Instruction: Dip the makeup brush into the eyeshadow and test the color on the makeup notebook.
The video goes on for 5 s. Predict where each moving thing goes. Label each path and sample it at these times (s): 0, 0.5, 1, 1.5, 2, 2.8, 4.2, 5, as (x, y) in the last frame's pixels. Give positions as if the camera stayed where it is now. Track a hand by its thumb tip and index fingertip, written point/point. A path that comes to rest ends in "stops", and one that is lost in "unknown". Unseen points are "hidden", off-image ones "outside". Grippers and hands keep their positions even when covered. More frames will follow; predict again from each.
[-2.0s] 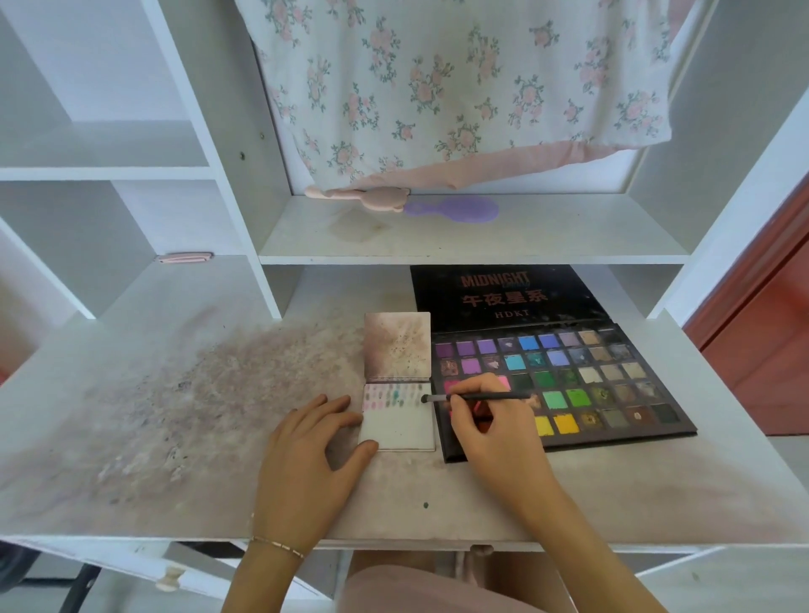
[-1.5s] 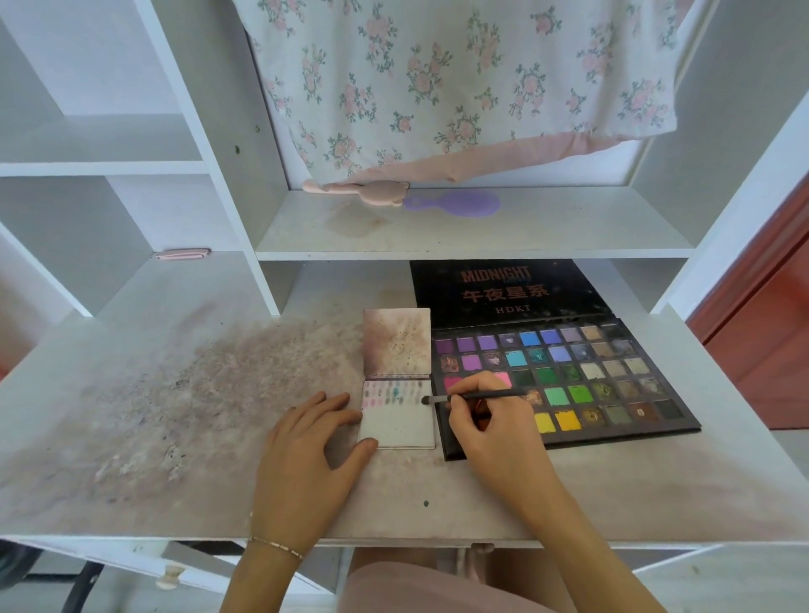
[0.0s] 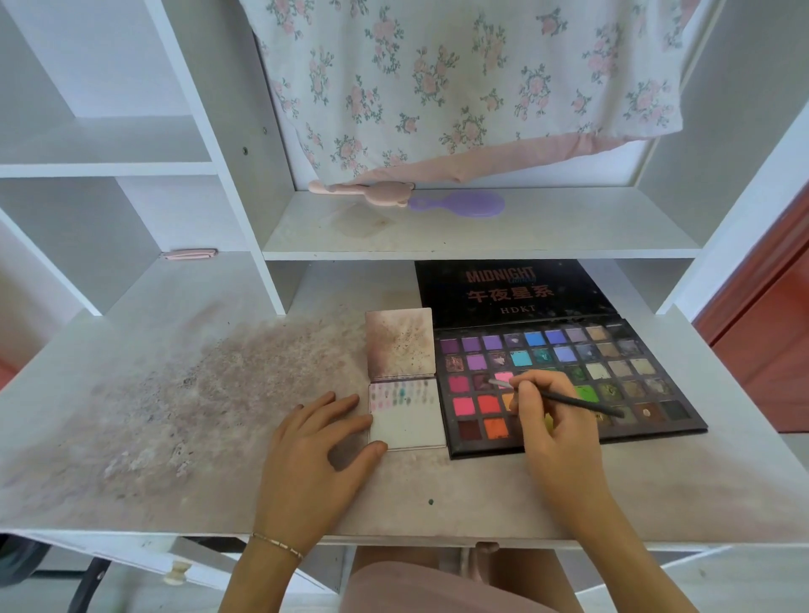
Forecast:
black makeup brush: (556, 397) (524, 407) (521, 410) (531, 405) (430, 408) (424, 413) (561, 397) (551, 398)
left hand: (385, 441)/(374, 412) (382, 444)/(375, 414) (384, 442)/(374, 415) (381, 434)/(375, 413) (376, 448)/(374, 427) (374, 450)/(372, 437) stops
right hand: (517, 384)/(508, 386) (488, 408)/(483, 406) (489, 411)/(481, 407) (496, 402)/(486, 395) (405, 412)/(401, 413) (402, 417)/(394, 413) (524, 392)/(517, 392) (519, 400)/(515, 403)

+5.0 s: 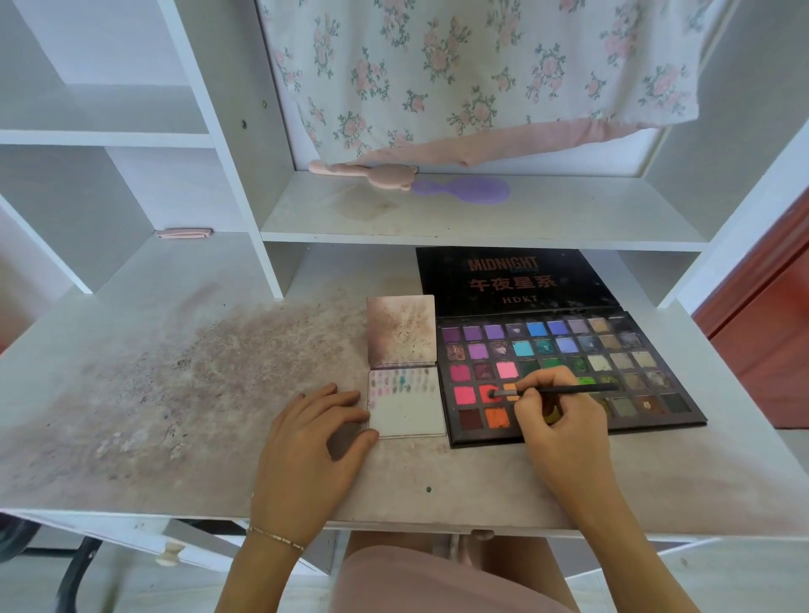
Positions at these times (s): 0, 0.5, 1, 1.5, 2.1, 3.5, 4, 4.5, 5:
black makeup brush: (554, 389) (549, 392) (441, 397) (429, 399) (428, 398) (593, 387) (578, 389) (522, 397) (441, 390)
right hand: (521, 390)/(517, 393) (515, 386)/(510, 391) (412, 400)/(408, 396) (403, 402)/(397, 395) (404, 403)/(398, 398) (553, 385)/(543, 387) (548, 389)/(540, 392) (488, 396)/(484, 395) (415, 392)/(415, 394)

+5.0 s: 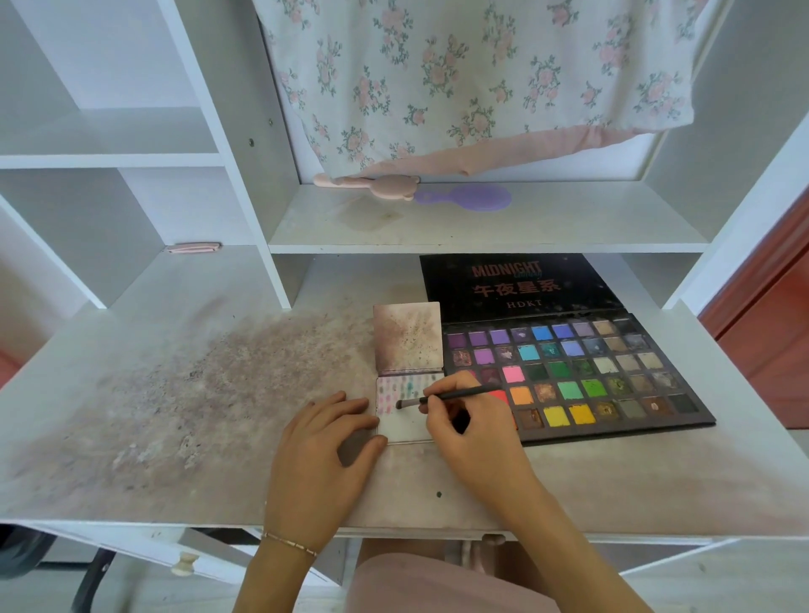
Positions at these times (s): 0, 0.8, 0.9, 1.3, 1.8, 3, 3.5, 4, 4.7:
black makeup brush: (449, 396) (445, 399) (445, 402) (457, 398) (587, 396) (614, 391) (503, 396) (456, 391) (453, 394)
right hand: (423, 397)/(422, 400) (421, 403)/(417, 404) (420, 405)/(419, 406) (429, 400)/(425, 403) (544, 386)/(540, 381) (578, 390)/(571, 387) (467, 395)/(460, 399) (426, 397)/(421, 396) (423, 399)/(418, 403)

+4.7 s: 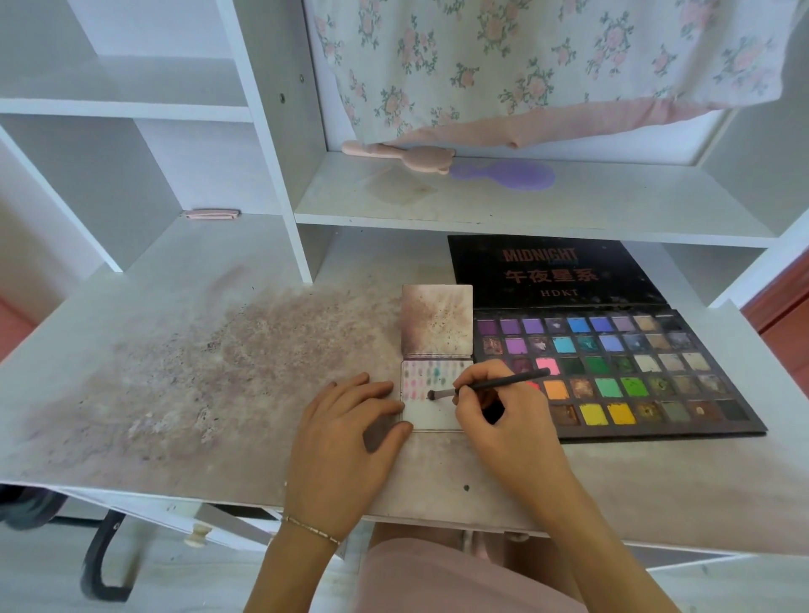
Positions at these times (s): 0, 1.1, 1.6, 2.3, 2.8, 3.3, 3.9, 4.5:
black makeup brush: (488, 384) (666, 400) (694, 389) (697, 394) (518, 384) (494, 388) stops
right hand: (454, 387)/(451, 392) (608, 383)/(608, 381) (645, 381)/(643, 387) (645, 384)/(641, 387) (478, 383)/(476, 383) (461, 387)/(454, 384) stops

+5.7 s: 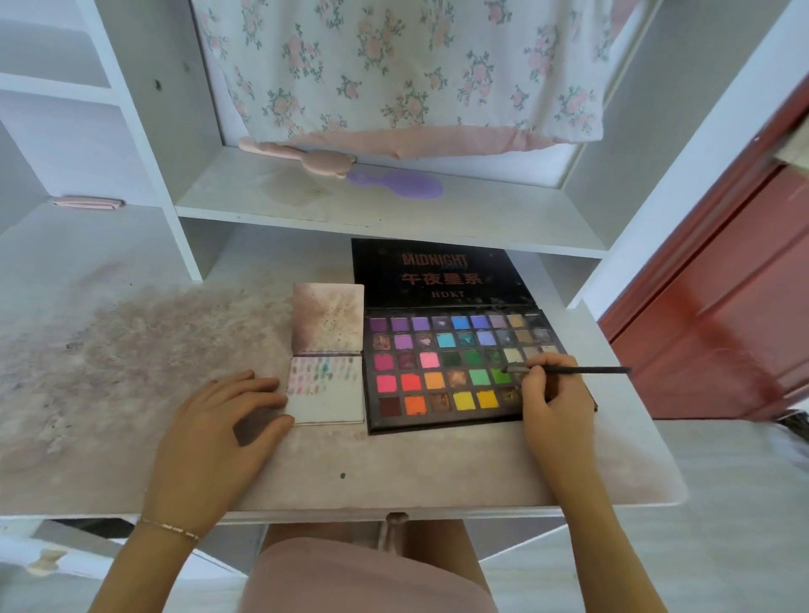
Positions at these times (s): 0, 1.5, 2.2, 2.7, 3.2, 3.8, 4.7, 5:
black makeup brush: (566, 369) (482, 374) (381, 379) (379, 381) (378, 380) (404, 376) (583, 381) (573, 377)
right hand: (530, 366)/(527, 368) (442, 375)/(433, 379) (350, 381)/(341, 374) (349, 383)/(340, 375) (350, 380)/(340, 372) (367, 373)/(357, 368) (552, 371)/(541, 365) (545, 369)/(534, 367)

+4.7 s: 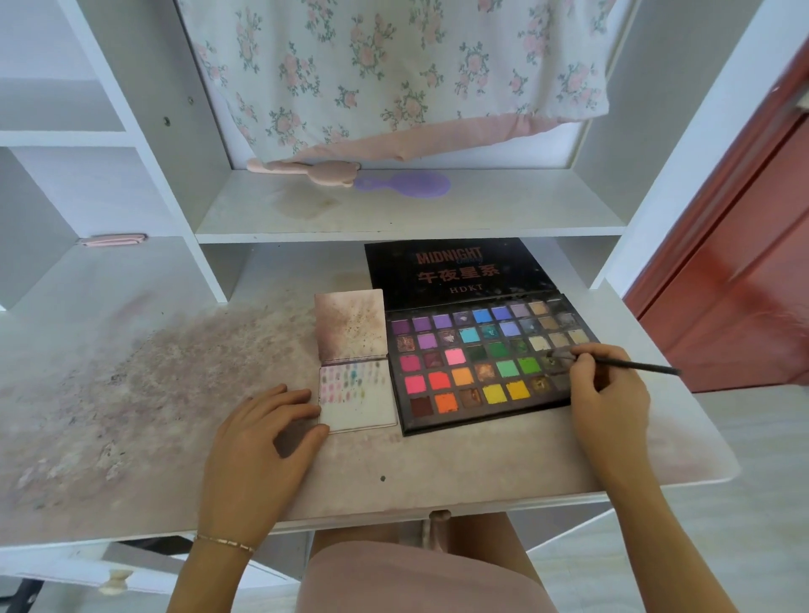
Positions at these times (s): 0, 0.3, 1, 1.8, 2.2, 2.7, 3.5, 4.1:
black makeup brush: (614, 363) (604, 359) (608, 363) (424, 376) (417, 378) (417, 380) (418, 381) (517, 372)
left hand: (322, 432)/(318, 413) (321, 433)/(319, 415) (323, 433)/(319, 414) (324, 428)/(320, 409) (326, 429)/(321, 411) (325, 427)/(319, 409) (325, 428)/(319, 409) (329, 418)/(307, 381)
right hand: (581, 355)/(569, 350) (574, 354)/(562, 353) (573, 357)/(562, 361) (395, 379)/(391, 378) (388, 383)/(385, 385) (388, 384)/(384, 388) (391, 385)/(386, 386) (478, 367)/(464, 365)

